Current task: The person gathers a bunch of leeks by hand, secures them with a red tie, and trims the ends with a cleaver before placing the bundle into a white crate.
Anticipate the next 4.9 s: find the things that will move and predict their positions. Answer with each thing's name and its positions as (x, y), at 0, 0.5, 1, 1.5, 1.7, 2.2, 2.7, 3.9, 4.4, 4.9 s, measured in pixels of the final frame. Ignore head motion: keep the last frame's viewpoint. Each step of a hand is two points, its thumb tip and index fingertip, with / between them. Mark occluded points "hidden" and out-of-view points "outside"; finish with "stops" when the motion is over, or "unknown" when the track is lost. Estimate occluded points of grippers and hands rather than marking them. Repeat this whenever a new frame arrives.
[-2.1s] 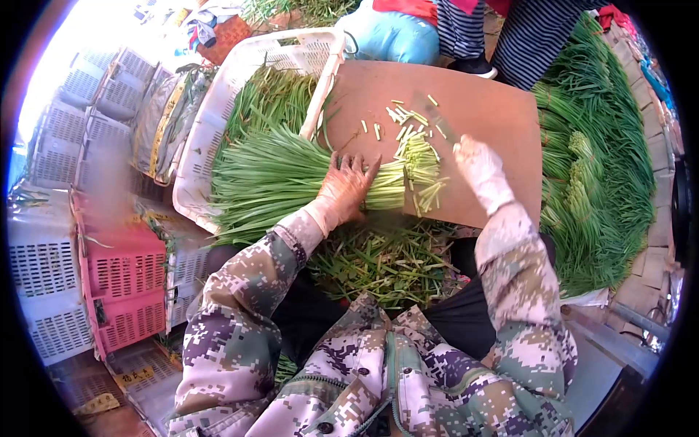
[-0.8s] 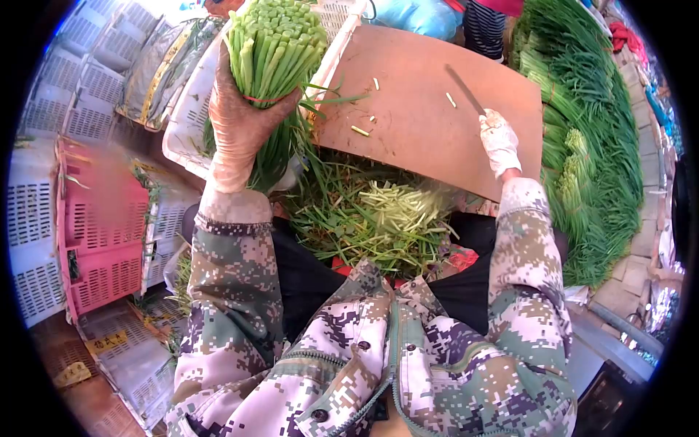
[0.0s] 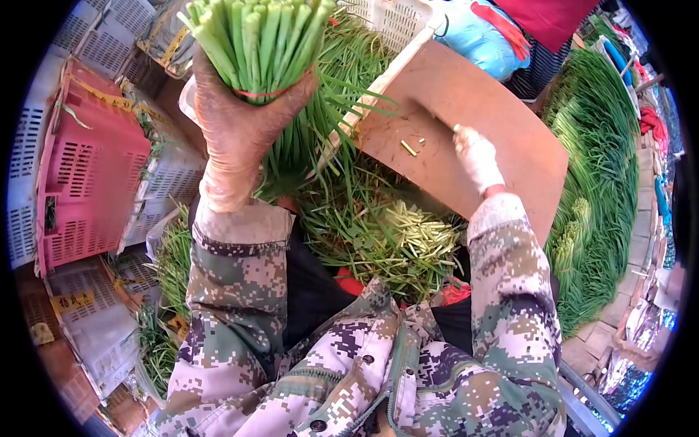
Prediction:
bunch of leeks with red tie: (278, 98) (233, 104) (277, 96) (295, 95) (290, 97) (292, 96) (269, 117) (264, 119) (263, 118) (262, 124)
steel cleaver: (437, 118) (426, 125) (516, 169) (426, 229) (526, 196) (465, 188) (490, 177) (413, 196) (411, 194) (485, 196)
left hand: (314, 73)/(237, 20) (240, 55)/(152, 45) (286, 37)/(191, 17) (319, 38)/(225, 8) (308, 41)/(220, 13) (313, 42)/(222, 22) (276, 56)/(210, 31) (271, 61)/(203, 36) (266, 63)/(198, 41) (266, 69)/(197, 48)
right hand: (459, 137)/(457, 132) (451, 143)/(447, 139) (517, 197)/(518, 193) (447, 246)/(446, 237) (519, 221)/(519, 220) (467, 223)/(473, 215) (492, 198)/(494, 196) (437, 218)/(434, 206) (444, 196)/(427, 184) (515, 207)/(499, 191)

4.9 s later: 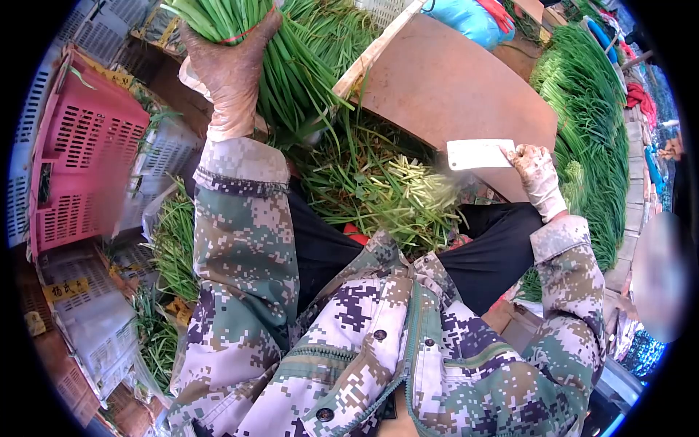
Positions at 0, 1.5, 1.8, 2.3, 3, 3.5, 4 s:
bunch of leeks with red tie: (275, 60) (278, 52) (282, 55) (249, 44) (316, 77) (390, 111) (360, 105)
steel cleaver: (486, 154) (461, 144) (454, 139) (461, 117) (517, 131) stops
left hand: (284, 8)/outside (273, 0)/outside outside outside outside outside outside
right hand: (517, 162)/(500, 146) (476, 169)/(469, 171) (462, 164)/(459, 164) (479, 151)/(483, 144) (570, 107)/(568, 93) (438, 83)/(448, 62) (525, 193)/(521, 198)

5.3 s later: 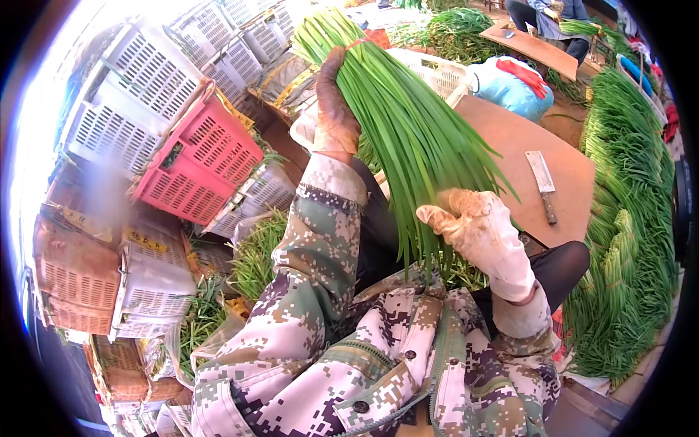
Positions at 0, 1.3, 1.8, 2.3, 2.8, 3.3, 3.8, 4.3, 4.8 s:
bunch of leeks with red tie: (406, 137) (393, 169) (396, 176) (377, 177) (381, 170) (403, 174) (418, 179) (413, 176) (419, 179)
single leek stalk: hidden hidden hidden hidden hidden hidden (455, 100) (578, 39) (599, 38)
left hand: (332, 47)/(364, 41) (284, 87)/(307, 68) (295, 81)/(325, 60) (309, 71)/(347, 52) (315, 84)/(383, 54) (353, 92)/(435, 73) (383, 95)/(459, 86) (381, 95)/(456, 87) (374, 93)/(451, 86)
right hand: (427, 211)/(444, 198) (536, 246)/(537, 237) (570, 225)/(566, 218) (570, 211)/(561, 207) (497, 170)/(490, 156) (482, 84)/(473, 74) (471, 41)/(461, 35) unknown

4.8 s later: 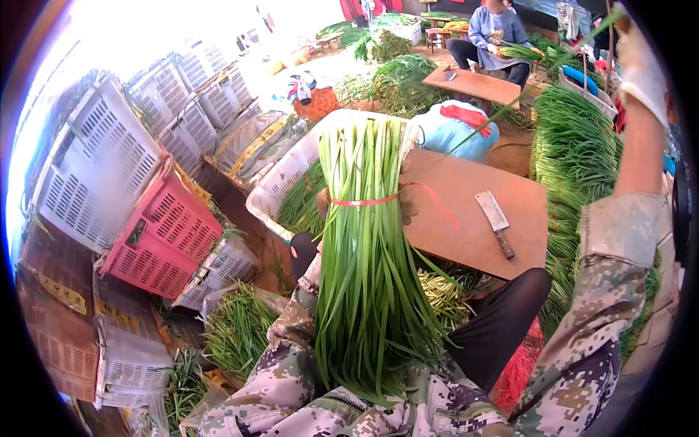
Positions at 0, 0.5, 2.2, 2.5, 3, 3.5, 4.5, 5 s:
bunch of leeks with red tie: (369, 257) (352, 250) (433, 195) (498, 211) (526, 228) (514, 229) hidden hidden
left hand: (321, 184)/(391, 163) (302, 184)/(371, 158) (428, 143)/(420, 112) (523, 163)/(500, 111) (414, 276)/(418, 266) (377, 245)/(384, 243) (365, 250)/(371, 260) (419, 245)/(415, 235)

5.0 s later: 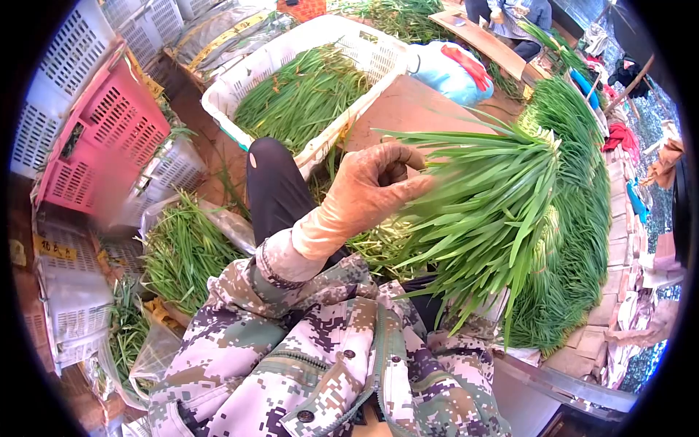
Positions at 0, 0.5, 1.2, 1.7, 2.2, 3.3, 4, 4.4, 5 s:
bunch of leeks with red tie: hidden hidden (514, 184) (537, 189) (538, 201) (506, 198) (531, 202) (515, 196) (517, 205)
left hand: (425, 180)/(419, 166) (416, 167)/(411, 174) (319, 152)/(330, 169) (373, 138)/(373, 118) (559, 151)/(533, 123) (383, 228)/(394, 207) (497, 168)/(496, 159) (389, 237)/(394, 230) (362, 181)/(349, 178)

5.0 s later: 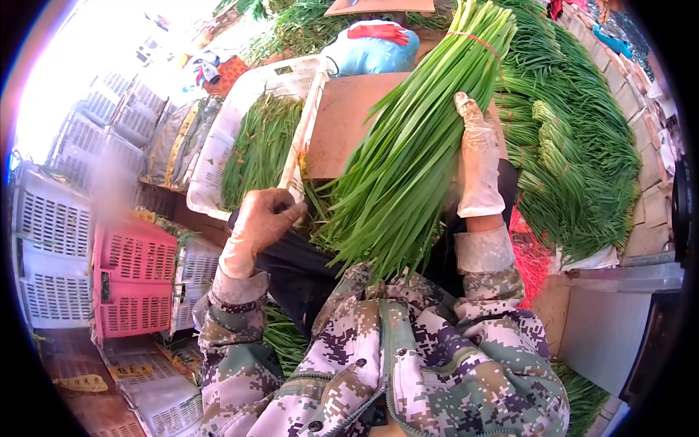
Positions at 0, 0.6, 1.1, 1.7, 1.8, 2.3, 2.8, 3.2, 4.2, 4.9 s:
bunch of leeks with red tie: (421, 142) (421, 157) (488, 134) (546, 197) (528, 222) (603, 163) (591, 186) stops
left hand: (303, 207)/(294, 209) (405, 171)/(417, 151) (375, 225)/(385, 212) (364, 173)/(361, 172) (371, 163)/(368, 163) (372, 149)/(371, 150) (356, 161)/(352, 162) (365, 178)/(364, 173) (356, 213)/(355, 209) (347, 220)/(347, 215)
right hand: (463, 92)/(457, 86) (460, 103)/(446, 103) (477, 107)/(470, 101) (586, 197)/(576, 190) (573, 217)/(561, 211) (645, 172)/(629, 164) (494, 267)/(492, 264) (498, 297)/(493, 296) (531, 240)/(525, 239) (512, 264)/(511, 263)

